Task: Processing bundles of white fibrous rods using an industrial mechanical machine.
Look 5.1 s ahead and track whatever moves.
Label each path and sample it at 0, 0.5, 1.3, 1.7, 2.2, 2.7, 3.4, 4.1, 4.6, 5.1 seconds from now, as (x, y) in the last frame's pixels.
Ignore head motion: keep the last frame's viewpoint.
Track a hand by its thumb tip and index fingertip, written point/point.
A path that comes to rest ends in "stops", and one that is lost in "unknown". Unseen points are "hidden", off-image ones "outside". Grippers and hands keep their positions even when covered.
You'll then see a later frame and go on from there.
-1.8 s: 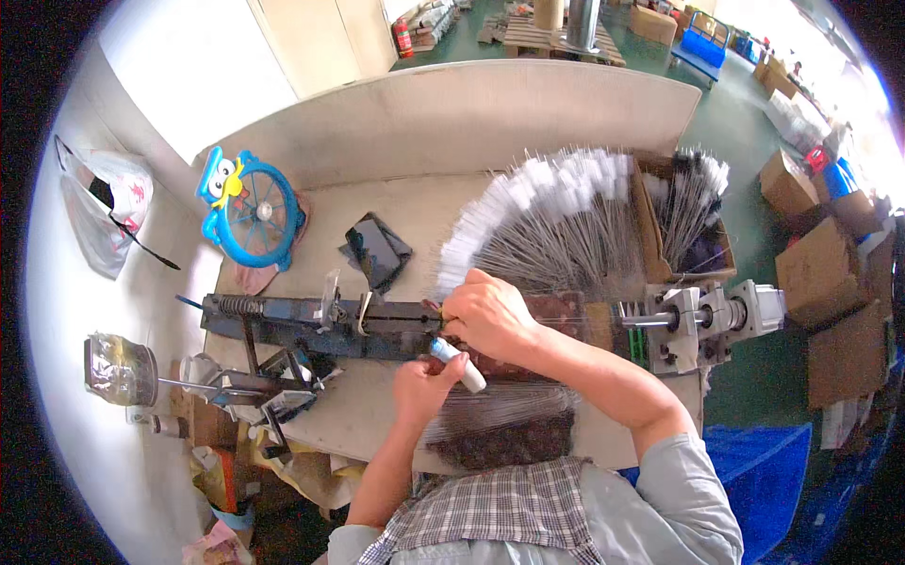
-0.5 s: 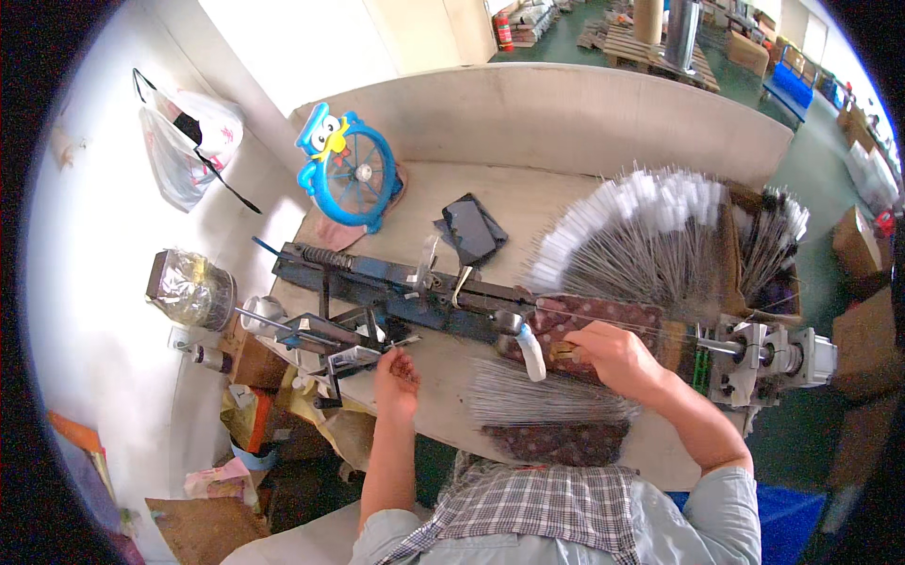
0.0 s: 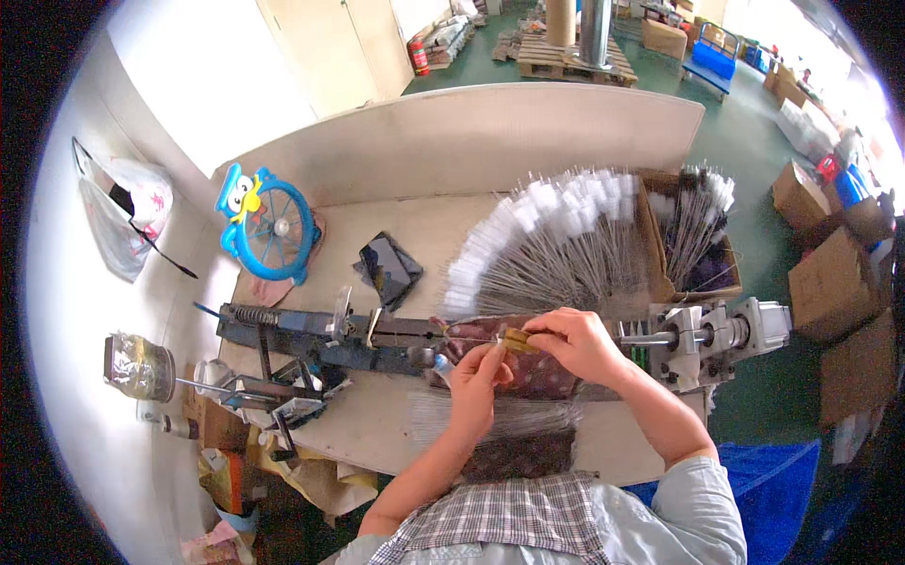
small brass comb tool: (519, 342) (470, 328) hidden hidden hidden hidden hidden hidden (479, 340) (477, 347)
white-bristled wire brush: (499, 339) (473, 335) (458, 339) (463, 337) (462, 336) (461, 337) (464, 337) (460, 339) (464, 336) (481, 336)
left hand: (497, 349)/(505, 350) (464, 345)/(470, 347) (443, 342)/(463, 338) (461, 345)/(466, 343) (465, 346)/(468, 344) (472, 346)/(474, 342) (473, 345)/(473, 343) (464, 344)/(469, 344) (440, 343)/(468, 334) (436, 350)/(471, 338)
right hand: (535, 341)/(532, 329) (496, 329)/(495, 321) (470, 356)/(470, 330) (485, 354)/(478, 338) (487, 353)/(478, 332) (494, 354)/(486, 333) (491, 355)/(486, 332) (489, 355)/(481, 337) (491, 349)/(488, 330) (520, 356)/(516, 341)

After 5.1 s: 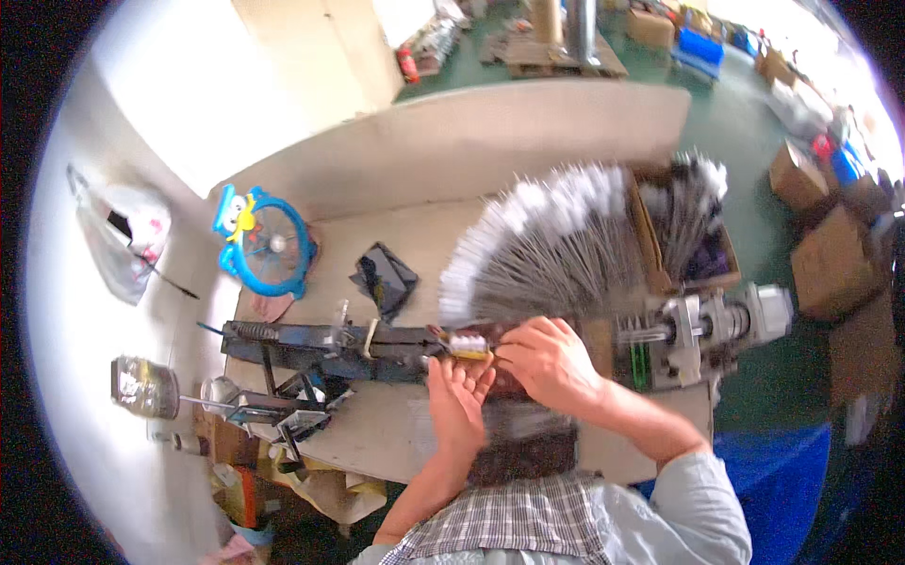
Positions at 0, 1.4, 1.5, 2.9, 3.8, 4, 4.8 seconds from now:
white lever handle with blue band: hidden (468, 387) (420, 369) (360, 382) (379, 379) (457, 388) (449, 379)
left hand: (429, 359)/(464, 344) (472, 375)/(476, 375) (426, 368)/(446, 371) (492, 396)/(490, 379) (388, 370)/(433, 383) (460, 379)/(457, 396) (462, 394)/(450, 390)
right hand: (512, 361)/(507, 346) (574, 405)/(562, 395) (571, 396)/(560, 385) (522, 358)/(523, 349) (454, 346)/(458, 341) (450, 349)/(455, 345) (489, 372)/(478, 361)

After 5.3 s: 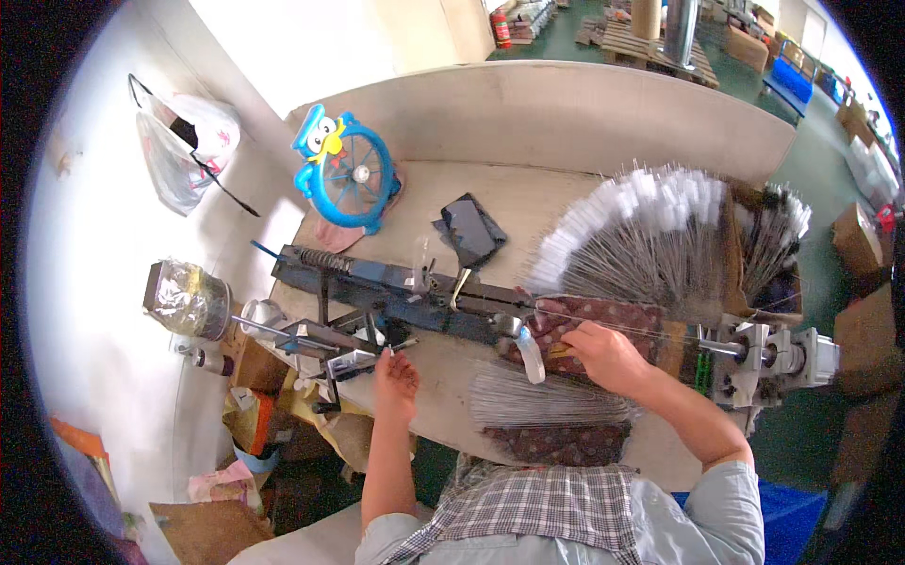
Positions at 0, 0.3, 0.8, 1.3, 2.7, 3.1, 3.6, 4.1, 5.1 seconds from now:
small brass comb tool: (561, 350) (571, 358) (608, 325) (608, 337) (563, 313) hidden hidden hidden hidden
white-bristled wire brush: hidden hidden (583, 322) (561, 315) (544, 313) (552, 314) stops
left hand: (386, 351)/(397, 356) (384, 356)/(390, 359) (572, 334)/(580, 335) (555, 327)/(562, 327) (537, 322)/(541, 318) (553, 324)/(553, 319) (543, 323)/(547, 317) stops
right hand: (575, 356)/(565, 343) (594, 363)/(579, 345) (626, 331)/(625, 317) (624, 339)/(619, 321) (561, 335)/(558, 315) (578, 336)/(572, 313) (568, 334)/(562, 313) (569, 333)/(569, 303) (571, 334)/(569, 312)

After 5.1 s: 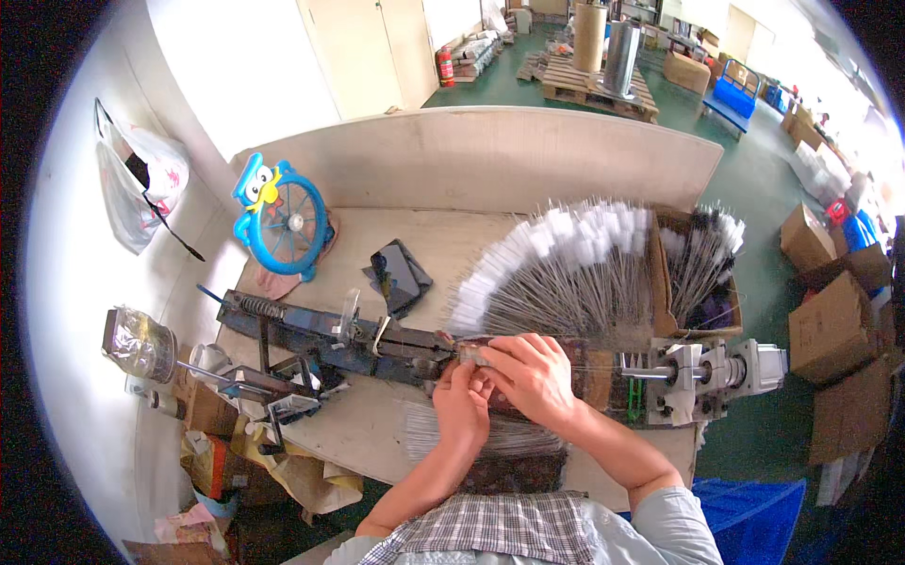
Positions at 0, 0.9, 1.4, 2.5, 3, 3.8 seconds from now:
white lever handle with blue band: (467, 382) (467, 382) (467, 382) (467, 382) (440, 375) (397, 384)
white-bristled wire brush: (471, 355) (476, 356) (477, 357) (493, 362) (493, 362) (499, 375)
left hand: (468, 360)/(469, 359) (458, 359)/(471, 354) (426, 364)/(471, 352) (304, 429)/(314, 422) (435, 374)/(449, 382) (564, 372)/(571, 356)
right hand: (492, 373)/(487, 353) (494, 373)/(492, 350) (518, 381)/(517, 371) (578, 418)/(577, 415) (576, 428)/(571, 418) (623, 349)/(613, 334)

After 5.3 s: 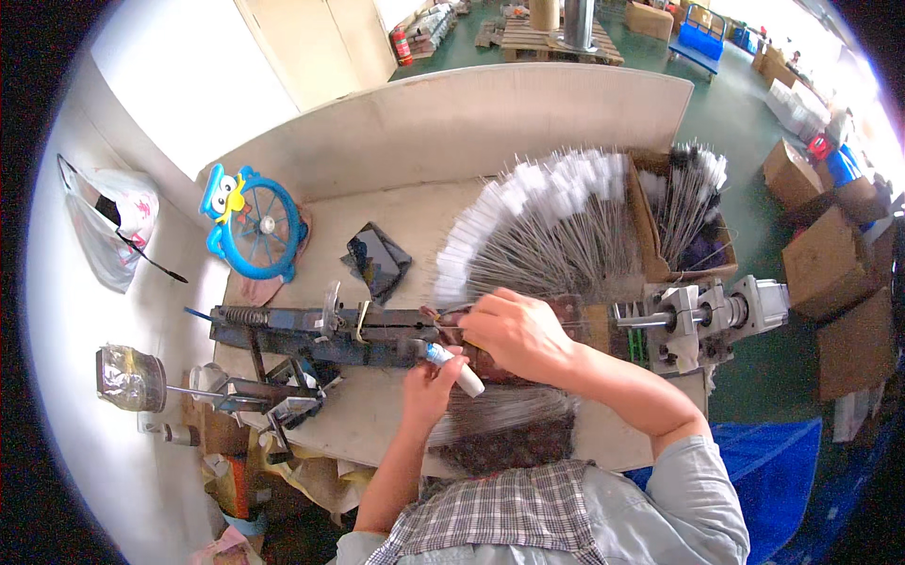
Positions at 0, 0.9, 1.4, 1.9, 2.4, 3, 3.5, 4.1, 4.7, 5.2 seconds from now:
small brass comb tool: hidden (478, 361) (501, 331) (533, 325) (468, 305) (478, 328) hidden hidden hidden hidden
white-bristled wire brush: hidden hidden (391, 383) (513, 328) (460, 324) stops
left hand: (457, 361)/(460, 357) (321, 394)/(333, 394) (395, 392)/(403, 395) (506, 335)/(513, 337) (457, 333)/(469, 335) (432, 332)/(464, 324) (448, 334)/(453, 332) (462, 337)/(462, 333) (459, 336)/(460, 331) (454, 337)/(455, 336)
right hand: (479, 341)/(469, 332) (492, 367)/(483, 353) (518, 331)/(511, 316) (547, 326)/(540, 312) (486, 309)/(487, 296) (469, 339)/(468, 314) (473, 345)/(466, 326) (484, 342)/(476, 324) (481, 344)/(475, 325) (473, 345)/(468, 324)

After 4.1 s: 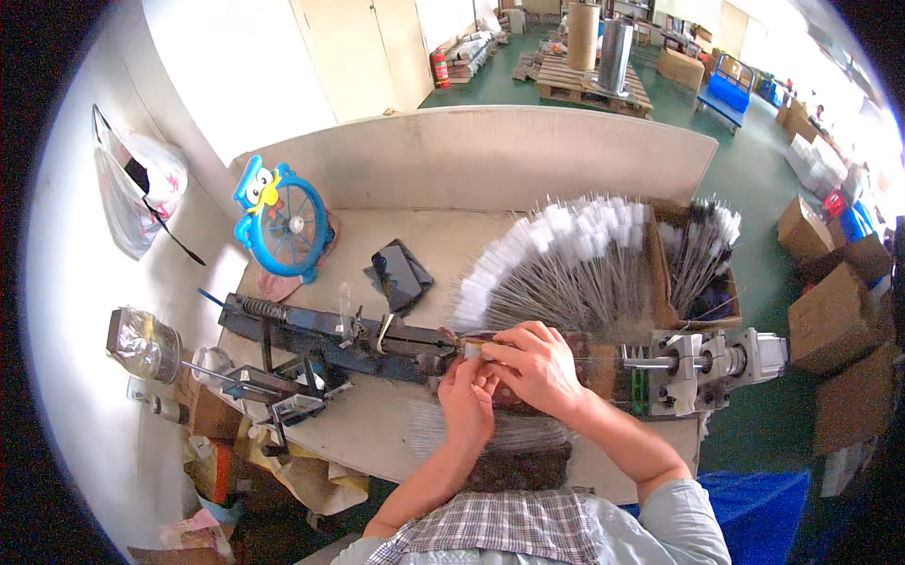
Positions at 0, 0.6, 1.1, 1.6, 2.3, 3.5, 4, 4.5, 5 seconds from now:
white-bristled wire brush: (474, 350) (472, 349) (473, 351) (473, 349) (483, 350) (499, 352) stops
plastic-wrapped metal weight on rod: (144, 345) (144, 345) (144, 345) (144, 345) (144, 345) (184, 322) (185, 317) (145, 325) (145, 325)
left hand: (476, 360)/(476, 357) (472, 359)/(474, 355) (468, 359)/(468, 358) (476, 359)/(475, 353) (452, 358)/(484, 349) (269, 407)/(249, 388) (286, 375)/(274, 370) (269, 433)/(266, 436) (314, 436)/(319, 432)
right hand: (497, 367)/(492, 349) (494, 368)/(491, 351) (486, 369)/(484, 349) (496, 367)/(492, 350) (535, 369)/(533, 362) (213, 370)/(211, 361) (213, 369)/(217, 363) (461, 419)/(461, 414) (555, 411)/(554, 405)

